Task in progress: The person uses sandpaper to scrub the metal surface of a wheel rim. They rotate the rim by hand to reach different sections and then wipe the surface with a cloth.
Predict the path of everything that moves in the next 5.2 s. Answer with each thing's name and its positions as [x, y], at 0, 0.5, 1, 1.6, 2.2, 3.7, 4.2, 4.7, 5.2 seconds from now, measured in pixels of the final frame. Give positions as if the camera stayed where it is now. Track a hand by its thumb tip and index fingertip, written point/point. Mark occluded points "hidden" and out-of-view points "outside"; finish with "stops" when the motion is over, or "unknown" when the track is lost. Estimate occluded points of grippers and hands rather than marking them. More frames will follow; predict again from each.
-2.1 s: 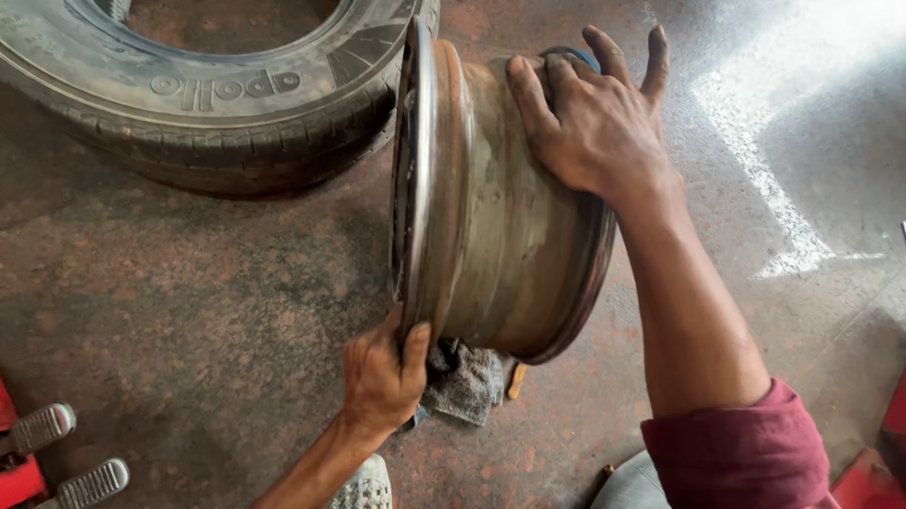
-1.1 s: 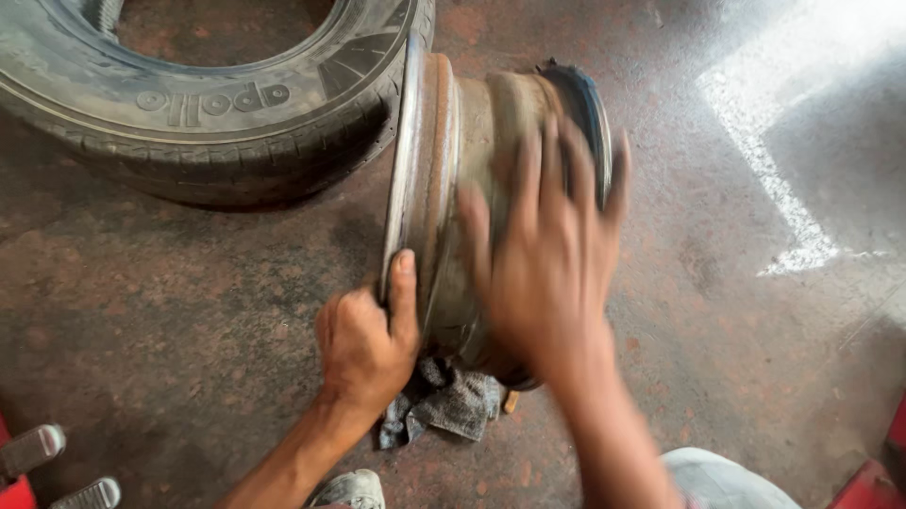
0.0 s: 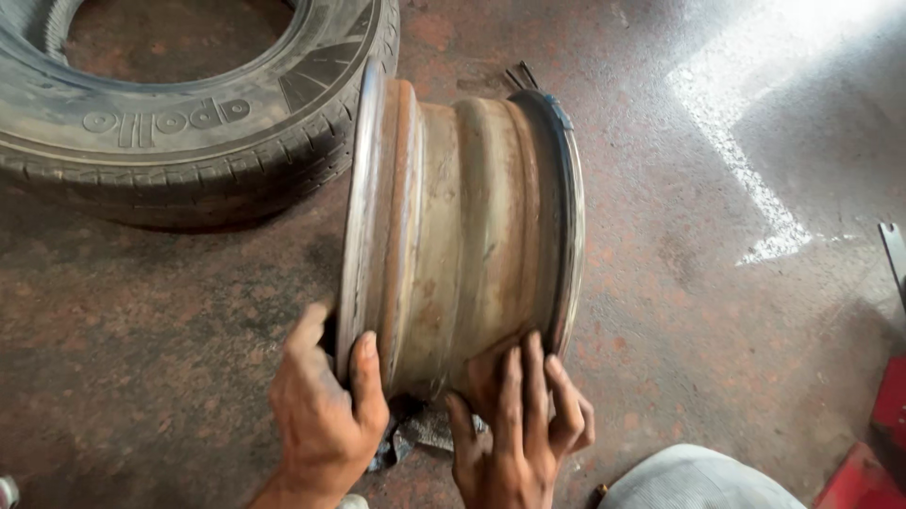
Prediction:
rusty metal wheel rim: [460, 247] [467, 271] [469, 249] [462, 256] [468, 232] [466, 255] [465, 268] [480, 255] [463, 262]
folded piece of sandpaper: [493, 370] [670, 373] [617, 348] [517, 142] [520, 228] hidden hidden [432, 290] [372, 291]
left hand: [370, 334]/[327, 304] [594, 388]/[560, 262] [473, 347]/[458, 271] [381, 246]/[341, 191] [383, 248]/[344, 192] [374, 260]/[366, 195] [372, 308]/[366, 240] [383, 261]/[379, 199] [362, 263]/[372, 207]
right hand: [462, 396]/[522, 354] [693, 402]/[676, 356] [597, 365]/[614, 327] [507, 199]/[517, 156] [426, 330]/[519, 232] [435, 221]/[441, 172] [433, 270]/[448, 205] [416, 401]/[436, 315] [351, 385]/[363, 293]

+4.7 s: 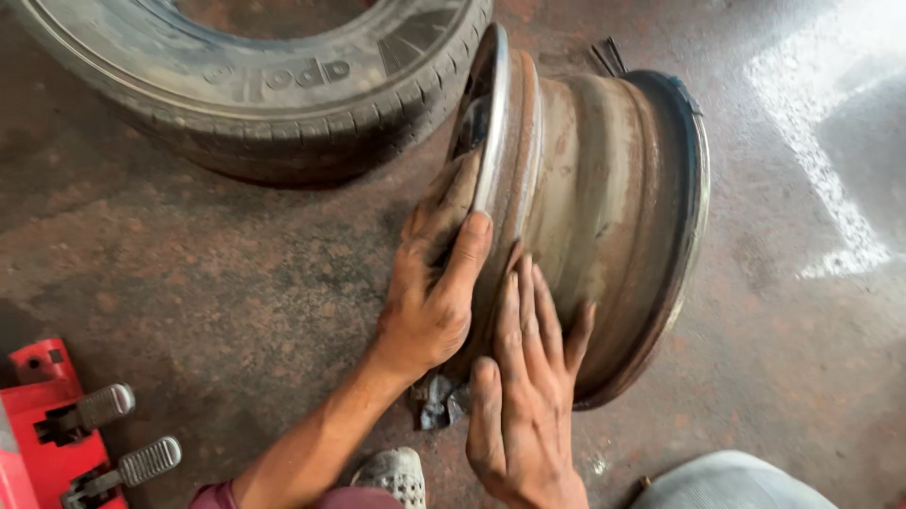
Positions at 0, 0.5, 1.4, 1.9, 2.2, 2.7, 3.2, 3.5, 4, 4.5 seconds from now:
rusty metal wheel rim: [573, 226] [554, 231] [560, 235] [572, 215] [569, 208] [564, 198] [547, 236] [546, 250] [552, 245] [545, 232]
folded piece of sandpaper: [517, 257] [473, 248] hidden hidden hidden hidden hidden hidden [523, 270] [502, 311]
left hand: [477, 223]/[476, 163] [458, 223]/[468, 170] [452, 268]/[465, 215] [479, 185]/[484, 139] [472, 146]/[488, 104] [439, 320]/[443, 317] [455, 256]/[475, 290] [458, 263]/[473, 285] [461, 296]/[475, 274] [453, 224]/[484, 267]
right hand: [493, 361]/[517, 282] [449, 333]/[461, 250] [518, 164]/[512, 96] [529, 132]/[528, 73] [473, 301]/[487, 238] [526, 140]/[514, 80] [480, 276]/[480, 205] [488, 143]/[488, 103] [480, 317]/[485, 229] [464, 377]/[468, 285]

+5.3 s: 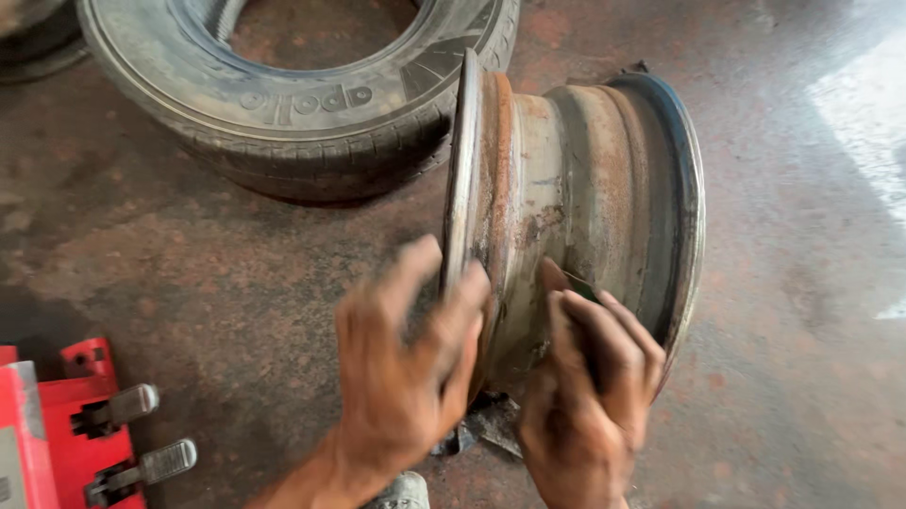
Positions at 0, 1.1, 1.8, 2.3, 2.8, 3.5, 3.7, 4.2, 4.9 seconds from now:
rusty metal wheel rim: [569, 240] [561, 219] [543, 227] [536, 226] [541, 218] [548, 263] [532, 250] [537, 247] [533, 256]
folded piece of sandpaper: [569, 290] [561, 322] [500, 174] [492, 279] [507, 267] [510, 264] [503, 150] [489, 276] [507, 126]
left hand: [475, 325]/[468, 281] [514, 286]/[499, 203] [439, 255]/[458, 219] [447, 252]/[464, 219] [453, 280]/[467, 241] [441, 354]/[442, 341] [434, 322]/[444, 332] [435, 355]/[443, 338] [440, 346]/[446, 332]
right hand: [561, 352]/[553, 292] [560, 331]/[586, 316] [481, 172]/[528, 170] [469, 229]/[507, 243] [489, 242]/[518, 253] [491, 237]/[550, 191] [482, 126]/[539, 70] [476, 253]/[499, 266] [492, 109]/[524, 92]

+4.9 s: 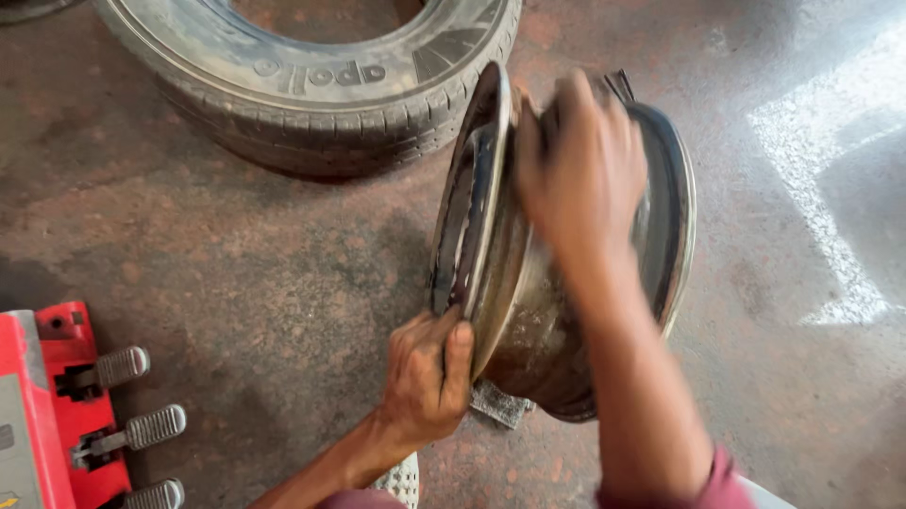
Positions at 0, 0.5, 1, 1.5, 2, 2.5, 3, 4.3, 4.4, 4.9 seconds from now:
rusty metal wheel rim: [559, 247] [568, 233] [568, 237] [567, 199] [570, 197] [576, 219] [575, 205] [569, 232] [569, 233] [558, 248]
folded piece of sandpaper: [544, 124] [538, 224] [507, 311] [523, 269] [620, 162] [616, 267] hidden hidden hidden hidden
left hand: [468, 326]/[468, 314] [463, 334]/[457, 328] [469, 294]/[469, 329] [471, 282]/[473, 292] [470, 286]/[467, 289] [475, 290]/[473, 301] [503, 190]/[486, 190] [504, 191]/[495, 182] [498, 204]/[487, 208] [500, 211]/[485, 195]
right hand: [533, 107]/[564, 94] [526, 206]/[569, 183] [490, 303]/[519, 306] [533, 263]/[540, 265] [616, 153]/[635, 145] [607, 269]/[626, 250] [605, 209]/[620, 176] [585, 273]/[594, 243] [591, 276]/[600, 242] [612, 195]/[616, 179]

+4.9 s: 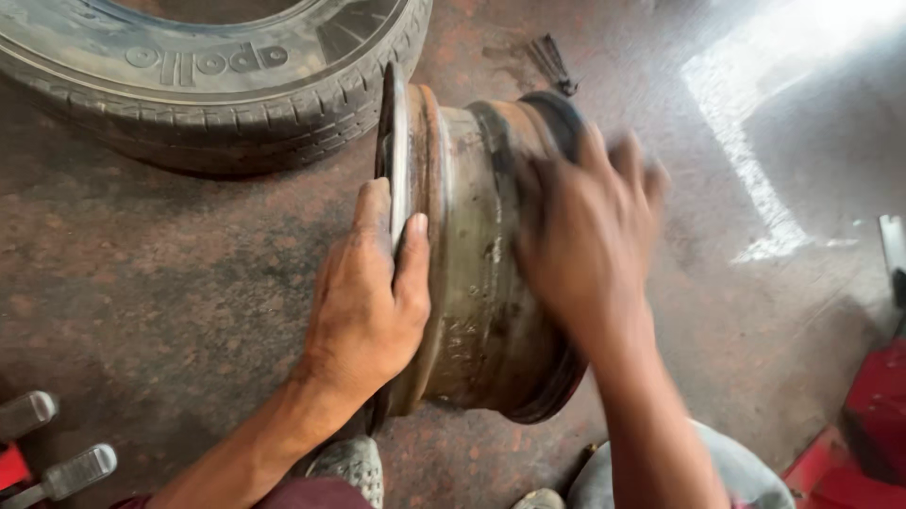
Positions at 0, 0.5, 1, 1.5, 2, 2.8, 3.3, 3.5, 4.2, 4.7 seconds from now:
rusty metal wheel rim: [491, 252] [498, 271] [499, 270] [510, 245] [505, 245] [509, 244] [510, 252] [508, 244] [489, 238] [513, 241]
folded piece of sandpaper: hidden [550, 146] [543, 237] [534, 330] [555, 336] [499, 191] [530, 152] [542, 138] [530, 306] [520, 445]
left hand: [422, 220]/[406, 201] [425, 270]/[399, 224] [421, 262]/[388, 184] [435, 197]/[409, 125] [439, 160]/[408, 90] [443, 165]/[404, 106] [452, 185]/[421, 115] [447, 193]/[416, 128] [451, 225]/[413, 141] [466, 172]/[452, 77]
right hand: [541, 188]/[544, 169] [557, 154]/[550, 135] [553, 239]/[558, 210] [534, 328]/[566, 286] [565, 333]/[580, 296] [514, 228]/[515, 190] [550, 252]/[544, 215] [563, 164]/[548, 143] [531, 189]/[536, 182] [569, 452]/[538, 428]

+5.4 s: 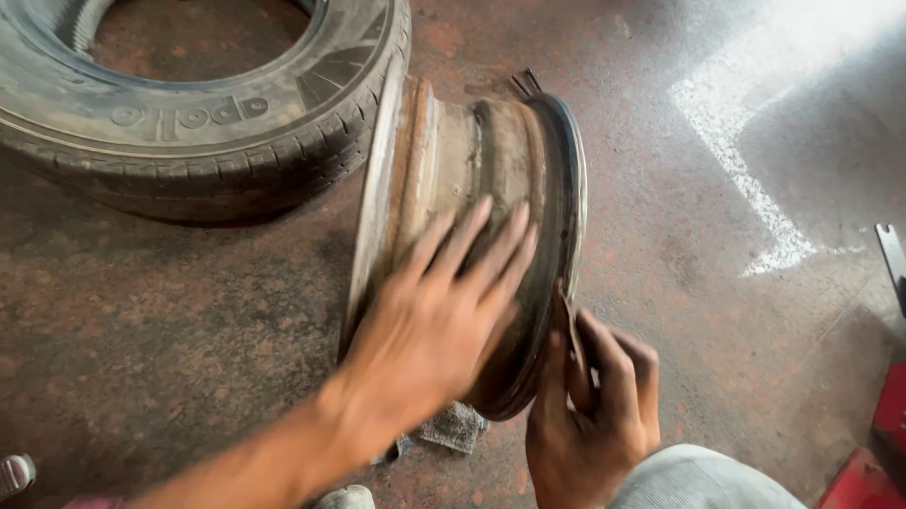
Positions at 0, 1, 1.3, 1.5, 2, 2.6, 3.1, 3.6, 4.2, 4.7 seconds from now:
rusty metal wheel rim: [467, 247] [468, 225] [472, 226] [467, 229] [469, 230] [464, 224] [464, 228] [473, 228] [459, 240] [463, 221]
folded piece of sandpaper: [573, 346] [523, 284] [534, 278] [521, 272] [524, 259] [506, 124] [497, 155] [487, 303] [489, 174] [484, 126]
left hand: [491, 303]/[521, 241] [428, 215]/[415, 155] [430, 216]/[417, 161] [427, 215]/[415, 157] [433, 225]/[420, 166] [435, 226]/[414, 158] [431, 220]/[415, 151] [435, 233]/[418, 164] [432, 280]/[405, 213] [378, 345]/[372, 344]
right hand: [559, 339]/[585, 315] [516, 315]/[544, 269] [538, 287]/[566, 248] [521, 287]/[547, 251] [517, 256]/[550, 236] [510, 124]/[534, 144] [501, 148]/[518, 139] [490, 295]/[521, 258] [496, 176]/[518, 178] [479, 128]/[501, 106]

